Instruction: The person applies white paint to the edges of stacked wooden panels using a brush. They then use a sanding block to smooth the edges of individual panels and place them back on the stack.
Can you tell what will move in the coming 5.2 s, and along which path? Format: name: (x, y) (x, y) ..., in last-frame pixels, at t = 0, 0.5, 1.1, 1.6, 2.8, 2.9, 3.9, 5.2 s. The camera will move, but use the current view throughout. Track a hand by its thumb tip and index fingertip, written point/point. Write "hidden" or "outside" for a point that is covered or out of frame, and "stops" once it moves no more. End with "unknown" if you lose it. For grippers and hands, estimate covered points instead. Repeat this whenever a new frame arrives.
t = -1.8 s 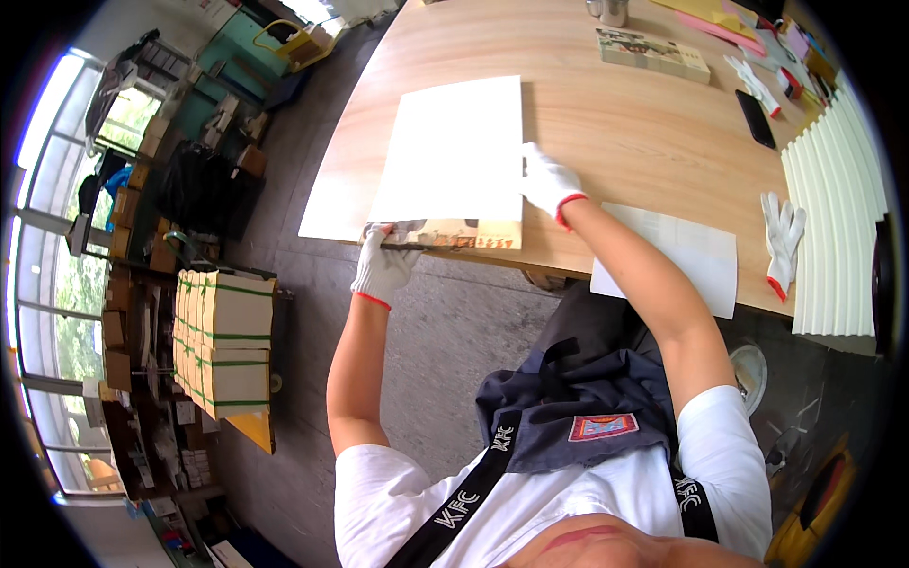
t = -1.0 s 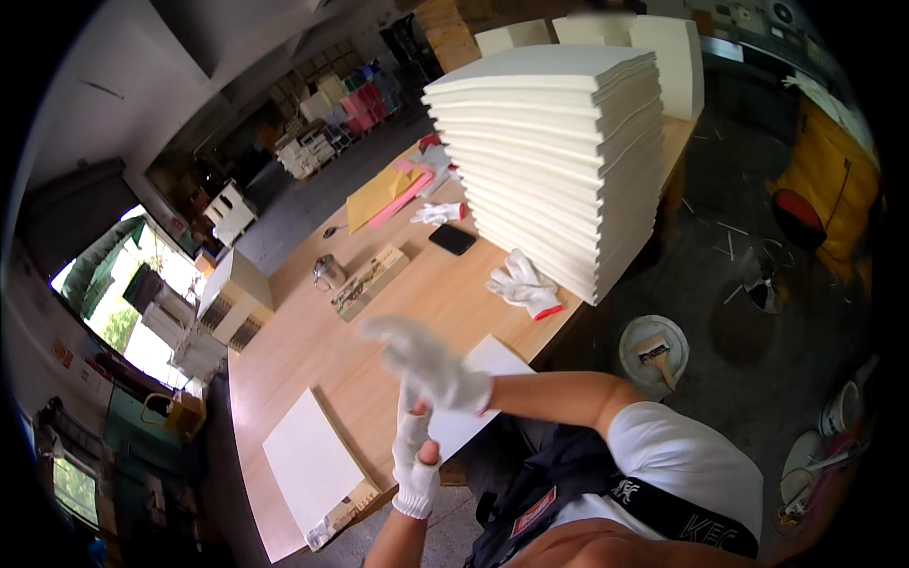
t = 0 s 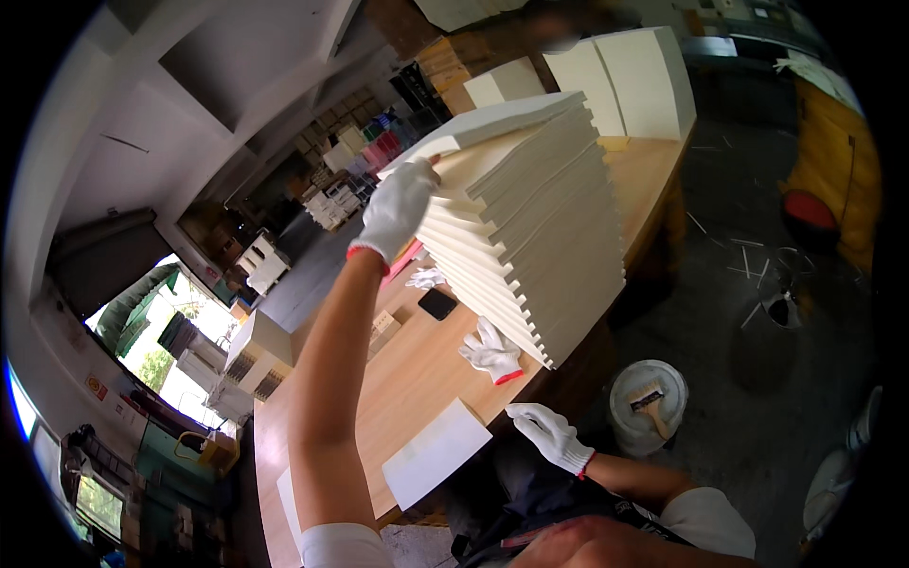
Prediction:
white paper bundle with printed cover: (486, 124) (507, 118) (313, 301) (416, 412) (414, 420) stops
single white paper sheet: (436, 453) (436, 453) (436, 453) (436, 453) (436, 453) (436, 453) (435, 470) (447, 470)
left hand: (430, 181)/(440, 174) (439, 144)/(450, 144) (305, 323)/(328, 315) (377, 463)/(386, 454) (390, 471)/(384, 473) (381, 464)/(381, 468) (417, 498)/(398, 491) (419, 498)/(398, 487)
right hand: (522, 420)/(517, 411) (541, 429)/(533, 421) (508, 349)/(495, 359) (461, 386)/(471, 348) (474, 432)/(481, 390) (470, 425)/(480, 387) (496, 438)/(487, 391) (494, 438)/(487, 389)

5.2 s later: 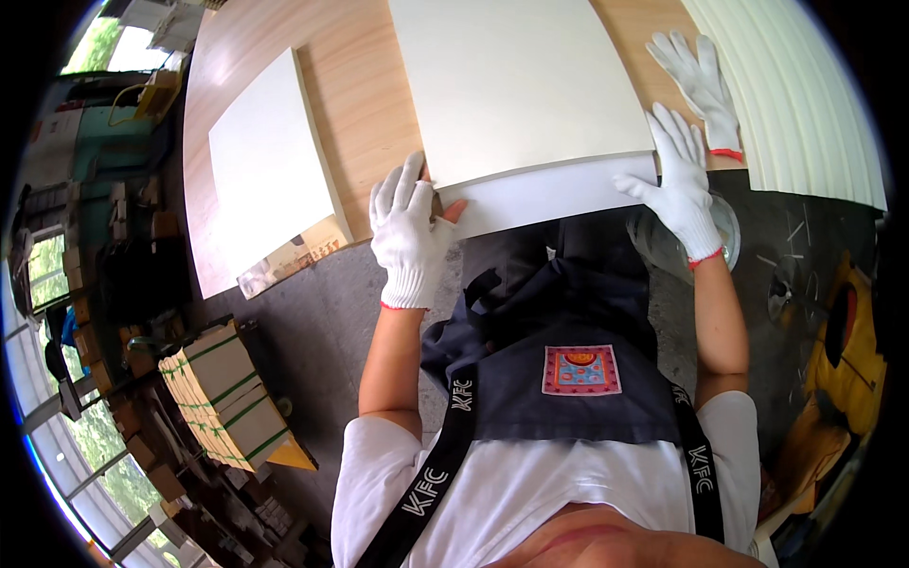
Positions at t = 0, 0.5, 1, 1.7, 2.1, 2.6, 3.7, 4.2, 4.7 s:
white paper bundle with printed cover: (514, 74) (520, 67) (517, 68) (510, 57) (512, 63) (509, 59) (525, 38) (548, 56) (551, 55)
white glove with red cuff: (702, 89) (702, 89) (702, 89) (702, 89) (702, 89) (702, 89) (596, 145) (425, 178) (428, 168)
left hand: (458, 206)/(430, 176) (492, 221)/(491, 157) (488, 227)/(497, 155) (467, 152)/(456, 153) (457, 157)/(449, 156) (460, 147)/(452, 120) (489, 134)/(562, 120) (495, 120)/(567, 126) (480, 111)/(535, 120)
right hand: (619, 178)/(654, 111) (614, 177)/(651, 108) (613, 163)/(614, 150) (596, 140)/(611, 135) (592, 134)/(598, 130) (587, 129)/(597, 125) (630, 163)/(612, 146) (443, 208)/(411, 181) (439, 185)/(403, 167)

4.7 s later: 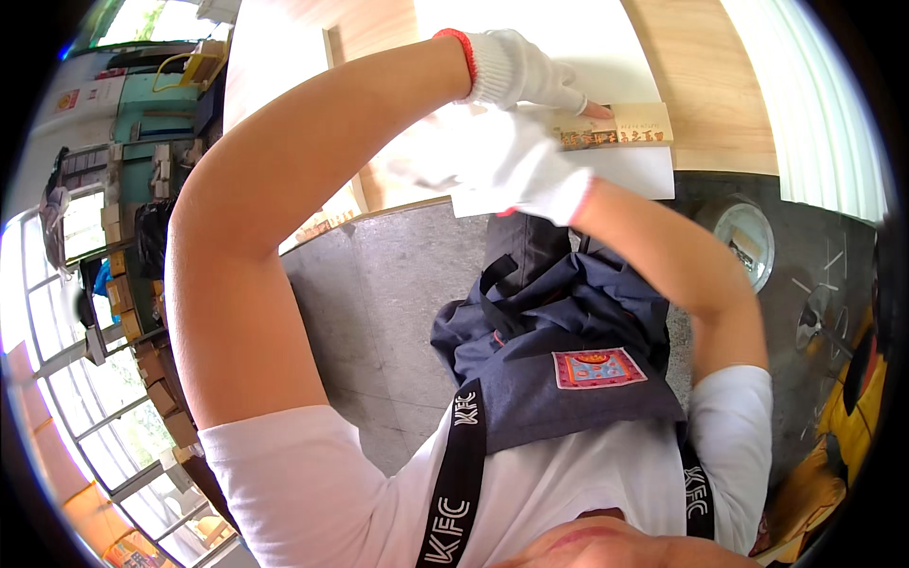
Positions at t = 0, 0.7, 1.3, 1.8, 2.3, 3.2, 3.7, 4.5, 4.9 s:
white paper bundle with printed cover: (575, 40) (530, 23) (535, 31) (505, 33) (268, 137) (304, 138) (295, 140) stops
white glove with red cuff: (443, 149) (730, 95) stops
left hand: (501, 95)/(560, 106) (535, 132)/(592, 112) (458, 127)/(465, 115) (421, 112)/(424, 111) (246, 239)/(243, 226) (274, 191)/(278, 204) (293, 77)/(245, 38) unknown
right hand: (455, 166)/(422, 146) (639, 135)/(623, 97) (677, 102)/(667, 52) (590, 8)/(578, 20) (310, 87)/(324, 71) (348, 126)/(366, 108) (313, 163)/(360, 122) (651, 255)/(629, 204) (661, 268)/(638, 225)

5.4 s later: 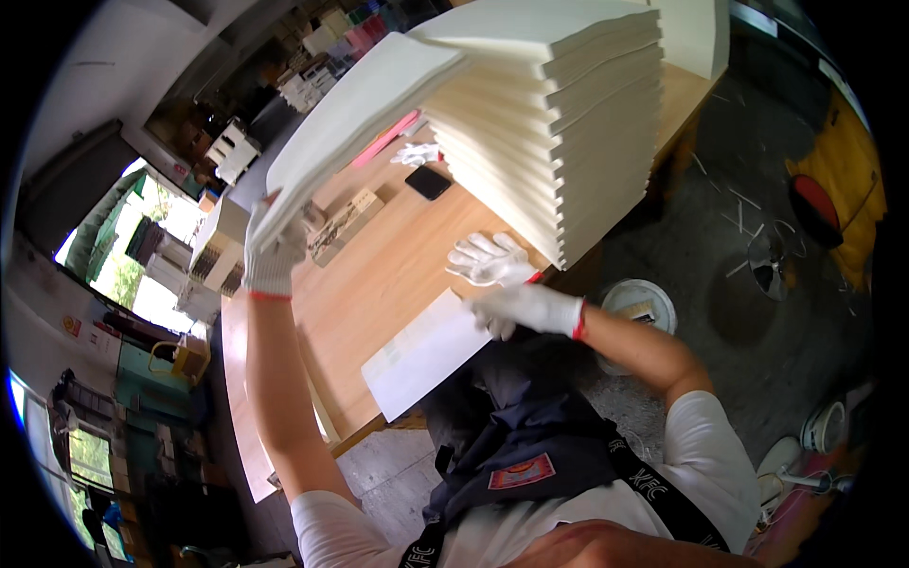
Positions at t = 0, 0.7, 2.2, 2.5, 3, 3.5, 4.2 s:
white paper bundle with printed cover: (355, 116) (399, 313) (397, 318) (396, 318) (396, 315) (392, 311) (381, 310)
single white paper sheet: (426, 354) (426, 354) (435, 373) (437, 372) (443, 372) (447, 369) (456, 361)
left hand: (268, 197)/(283, 186) (356, 359)/(360, 356) (401, 405)/(371, 386) (402, 405)/(373, 389) (402, 402)/(373, 386) (404, 405)/(385, 376) (401, 393)/(403, 374)
right hand: (480, 299)/(471, 312) (444, 278)/(459, 264) (481, 334)/(479, 285) (480, 333)/(479, 284) unknown

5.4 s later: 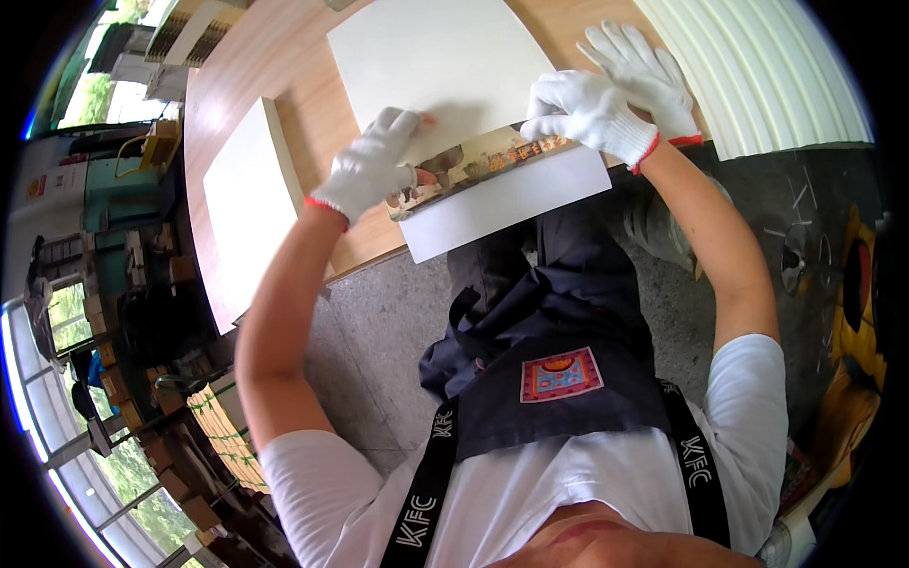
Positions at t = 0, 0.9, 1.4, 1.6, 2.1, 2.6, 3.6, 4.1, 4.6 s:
white paper bundle with printed cover: (440, 85) (459, 56) (494, 67) (498, 63) (488, 62) (428, 80) (435, 84) (416, 80) (310, 160)
white glove with red cuff: (643, 77) (551, 134) (368, 223) (425, 193) (504, 165) (645, 74) stops
left hand: (431, 175)/(426, 128) (453, 162)/(514, 134) (451, 153)/(532, 134) (493, 155)/(518, 120) (446, 152)/(513, 136) (494, 182)/(533, 138) (409, 175)/(411, 169) (386, 161)/(380, 158) (286, 253)/(288, 250)
right hand: (531, 129)/(546, 117) (590, 148)/(564, 133) (391, 221)/(352, 218) (449, 200)/(420, 184) (542, 160)/(516, 154) (570, 138)/(532, 113) (595, 115)/(543, 115) (519, 5)/(525, 27) (420, 44)/(413, 35)

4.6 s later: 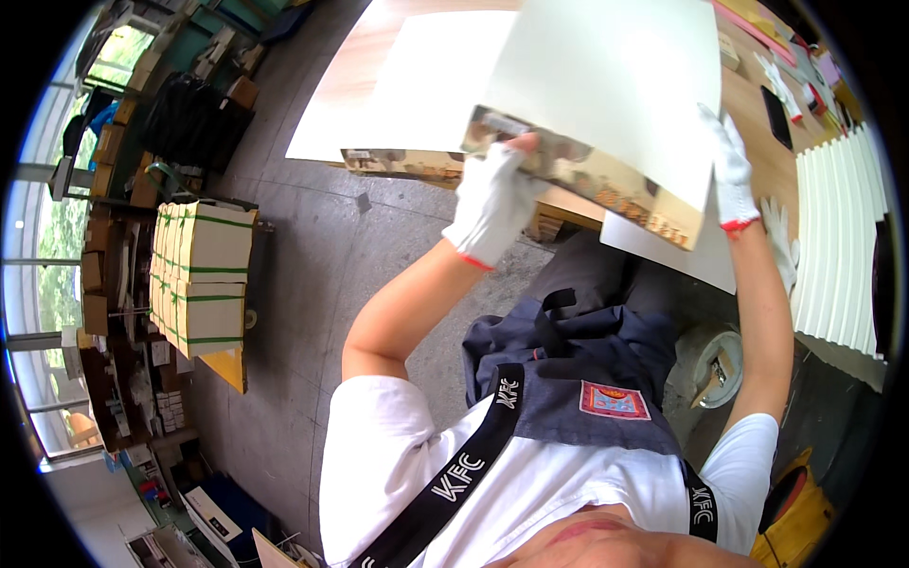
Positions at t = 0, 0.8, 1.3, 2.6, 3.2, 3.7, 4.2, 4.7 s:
white paper bundle with printed cover: (604, 102) (450, 89) (472, 74) stops
left hand: (525, 137)/(524, 136) (371, 148)/(366, 156) (387, 134)/(371, 73) unknown
right hand: (700, 114)/(691, 101) (518, 81)/(540, 78) (526, 77)/(549, 63) (722, 294)/(718, 276) (770, 308)/(760, 288) (737, 187)/(734, 183) (727, 182)/(744, 174) (704, 267)/(743, 237)

